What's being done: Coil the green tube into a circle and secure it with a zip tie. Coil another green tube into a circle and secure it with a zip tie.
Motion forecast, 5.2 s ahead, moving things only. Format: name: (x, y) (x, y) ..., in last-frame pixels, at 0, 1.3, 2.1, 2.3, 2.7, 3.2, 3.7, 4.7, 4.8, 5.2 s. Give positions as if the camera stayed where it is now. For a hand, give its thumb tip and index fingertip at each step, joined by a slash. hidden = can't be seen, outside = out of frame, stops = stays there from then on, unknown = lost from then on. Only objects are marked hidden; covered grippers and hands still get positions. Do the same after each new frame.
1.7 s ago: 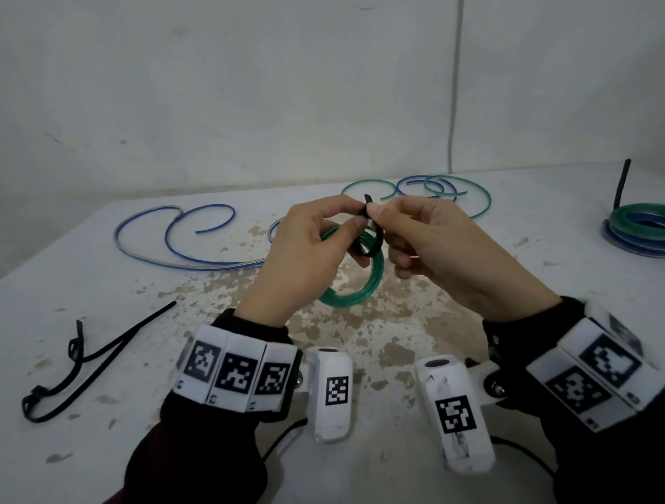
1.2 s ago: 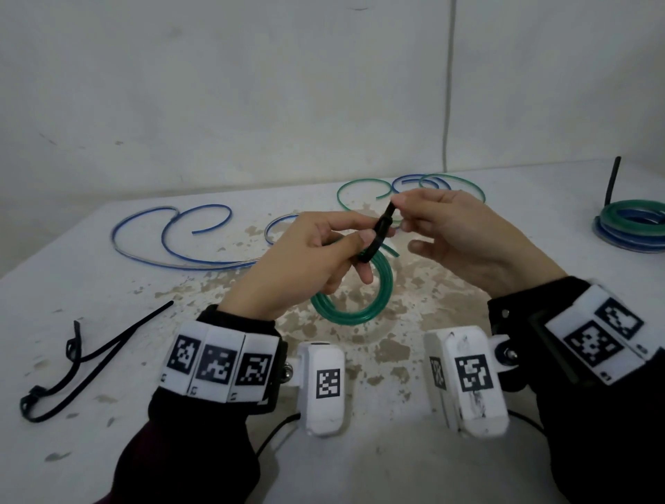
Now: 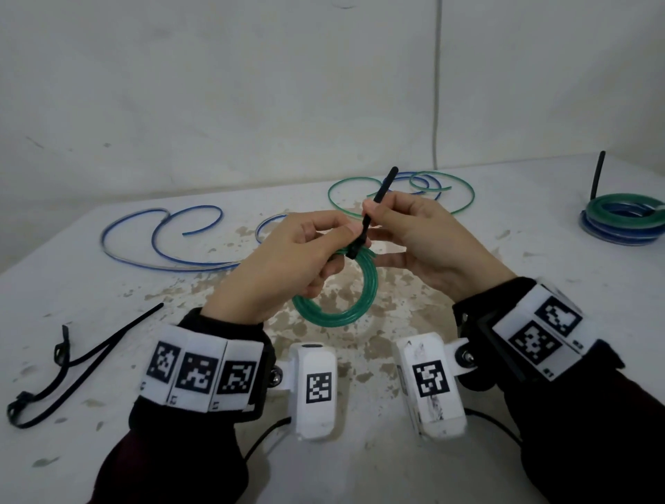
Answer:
coiled green tube: (336, 286) (367, 255) (485, 208) (575, 203) (624, 210) (617, 212) (632, 203) stops
black zip tie: (372, 211) (390, 185) (514, 145) (633, 136) (627, 148) (599, 168) (601, 162) stops
long green tube: (405, 191) (405, 191) (405, 191) (405, 191) (405, 191) (405, 191) (405, 191) (414, 175) (398, 184) (385, 199)
left hand: (358, 227)/(367, 249) (392, 195)/(394, 216) (473, 158)/(487, 173) (474, 197)/(487, 198) (444, 231)/(452, 230) (442, 233)/(450, 231) (429, 229)/(439, 229) (366, 176)/(335, 176) (352, 171)/(356, 173) (338, 142)/(351, 160)
right hand: (362, 199)/(374, 217) (382, 187)/(374, 199) (524, 181)/(487, 188) (580, 179)/(567, 192) (609, 205)/(626, 201) (602, 208)/(620, 204) (458, 209)/(450, 204) (445, 132)/(457, 120) (438, 129)/(449, 118) (411, 137)/(410, 138)

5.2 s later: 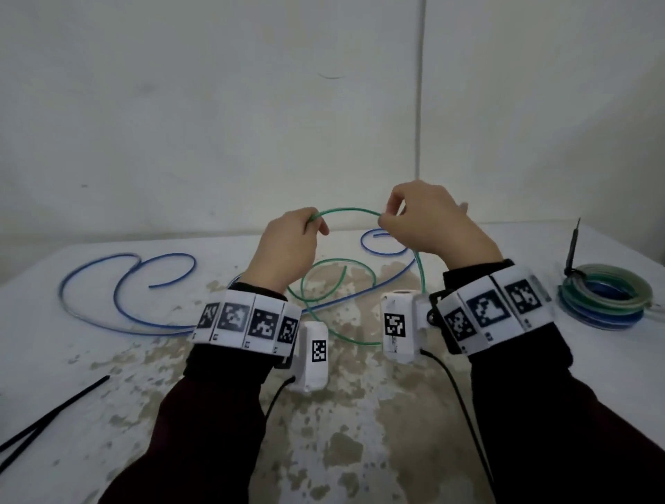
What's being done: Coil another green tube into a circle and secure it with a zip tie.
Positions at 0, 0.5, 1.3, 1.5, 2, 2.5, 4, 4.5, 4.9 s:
long green tube: (359, 270) (360, 273) (363, 278) (364, 284) (346, 258) (358, 195) (332, 193) (340, 230) (336, 216)
left hand: (312, 213)/(325, 230) (320, 211)/(327, 222) (308, 214)/(313, 231) (325, 210)/(332, 220) (258, 162)/(264, 169) (345, 190)/(345, 190) (320, 168)/(333, 185) (336, 218)/(337, 241) (338, 176)/(344, 219)
right hand: (386, 214)/(385, 214) (378, 178)/(371, 196) (367, 174)/(359, 198) (340, 191)/(338, 213) (349, 177)/(334, 203) (353, 156)/(351, 174) (340, 177)/(342, 203) (339, 211)/(353, 241) (349, 188)/(350, 223)

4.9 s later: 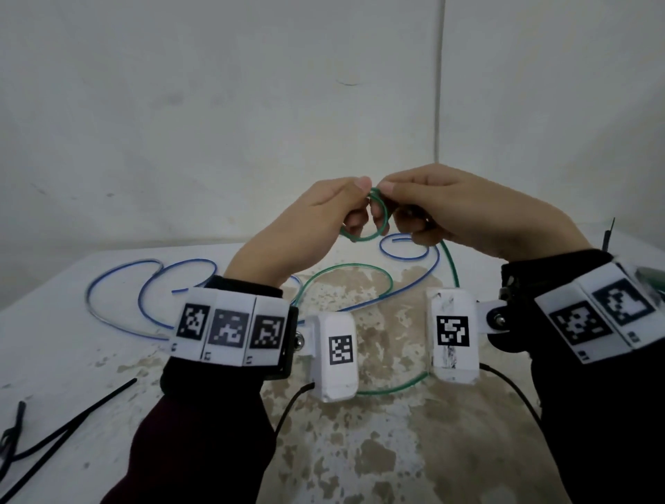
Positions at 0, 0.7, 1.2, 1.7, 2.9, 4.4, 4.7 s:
long green tube: (366, 215) (381, 200) (358, 195) (369, 204) (358, 173) (366, 167) (369, 175)
left hand: (369, 175)/(375, 217) (369, 165)/(380, 201) (352, 156)/(350, 198) (347, 172)/(360, 205) (331, 131)/(329, 163) (344, 128)/(349, 167) (365, 147)/(367, 170)
right hand: (379, 187)/(381, 222) (372, 158)/(377, 192) (370, 163)/(356, 196) (366, 160)/(376, 198) (378, 135)/(367, 173) (384, 131)/(366, 176) (381, 135)/(383, 174)

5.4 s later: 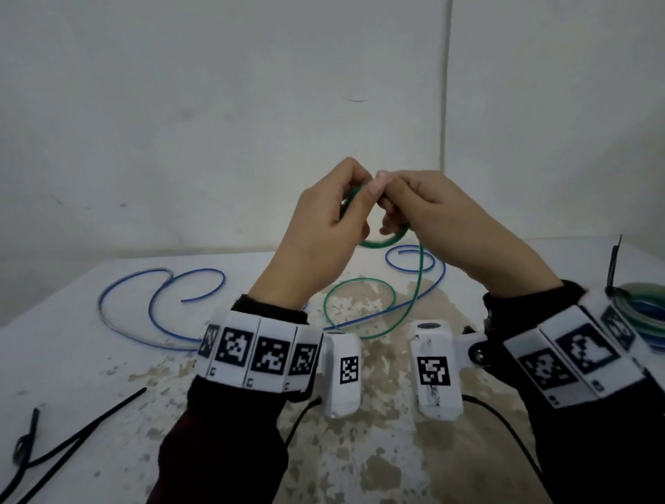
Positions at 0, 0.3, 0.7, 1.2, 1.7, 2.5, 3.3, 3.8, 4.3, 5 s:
long green tube: (376, 216) (364, 204) (369, 212) (360, 209) (381, 228) (406, 213) (367, 214) (364, 203) (347, 191) (311, 169)
left hand: (379, 181)/(372, 203) (352, 173)/(354, 191) (364, 182)/(361, 197) (361, 175)/(356, 202) (368, 187)/(372, 211) (387, 180)/(399, 202) (354, 181)/(360, 202) (345, 171)/(350, 192) (342, 155)/(347, 175) (293, 131)/(303, 150)
right hand: (379, 169)/(391, 211) (381, 173)/(362, 210) (378, 175)/(365, 209) (371, 170)/(361, 208) (378, 179)/(382, 215) (410, 164)/(417, 211) (374, 170)/(371, 208) (380, 172)/(373, 201) (378, 171)/(351, 205) (419, 189)/(402, 203)

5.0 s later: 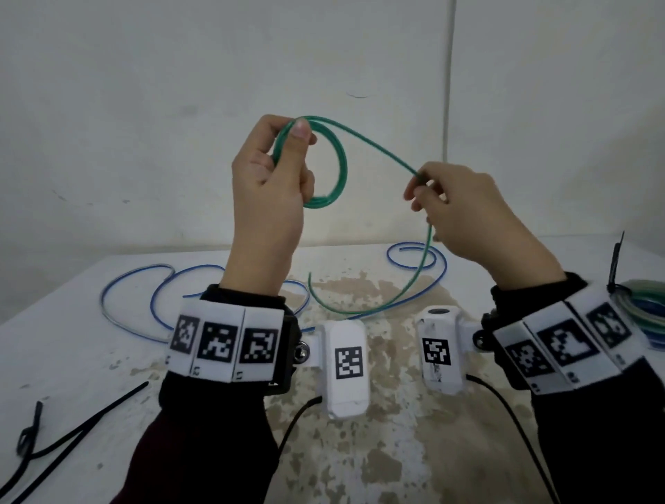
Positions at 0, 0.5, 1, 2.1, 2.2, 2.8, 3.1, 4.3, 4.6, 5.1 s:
long green tube: (314, 163) (340, 181) (351, 202) (359, 180) (372, 186) (377, 206) (369, 206) (365, 221) (364, 199) (370, 224)
left hand: (297, 124)/(307, 143) (336, 146)/(339, 166) (355, 169)/(351, 195) (335, 138)/(346, 175) (350, 144)/(361, 180) (361, 164)/(367, 198) (356, 160)/(360, 196) (359, 175)/(360, 210) (351, 155)/(347, 195) (366, 172)/(359, 213)
right hand: (422, 184)/(405, 198) (398, 165)/(414, 127) (388, 163)/(366, 191) (387, 150)/(364, 185) (393, 151)/(380, 186) (383, 162)/(377, 198) (383, 161)/(373, 198) (372, 170)/(373, 211) (379, 160)/(368, 200) (377, 166)/(373, 210)

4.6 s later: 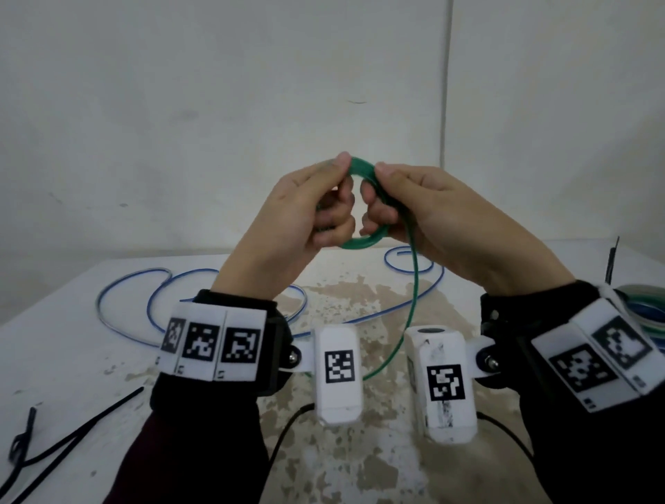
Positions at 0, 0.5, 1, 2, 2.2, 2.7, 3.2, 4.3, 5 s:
long green tube: (359, 204) (365, 229) (377, 223) (372, 183) (372, 230) (371, 212) (344, 178) (360, 206) (333, 218)
left hand: (346, 161)/(341, 200) (360, 177)/(353, 218) (365, 201)/(375, 220) (346, 158)/(359, 186) (357, 191)/(366, 219) (354, 173)/(359, 201) (316, 140)/(324, 170) (346, 175)/(354, 199) (339, 173)/(330, 210)
right hand: (374, 166)/(363, 206) (371, 172)/(367, 216) (379, 168)/(376, 212) (396, 151)/(389, 182) (374, 176)/(373, 211) (382, 164)/(370, 198) (360, 194)/(355, 187) (382, 166)/(370, 196) (379, 180)/(364, 196)

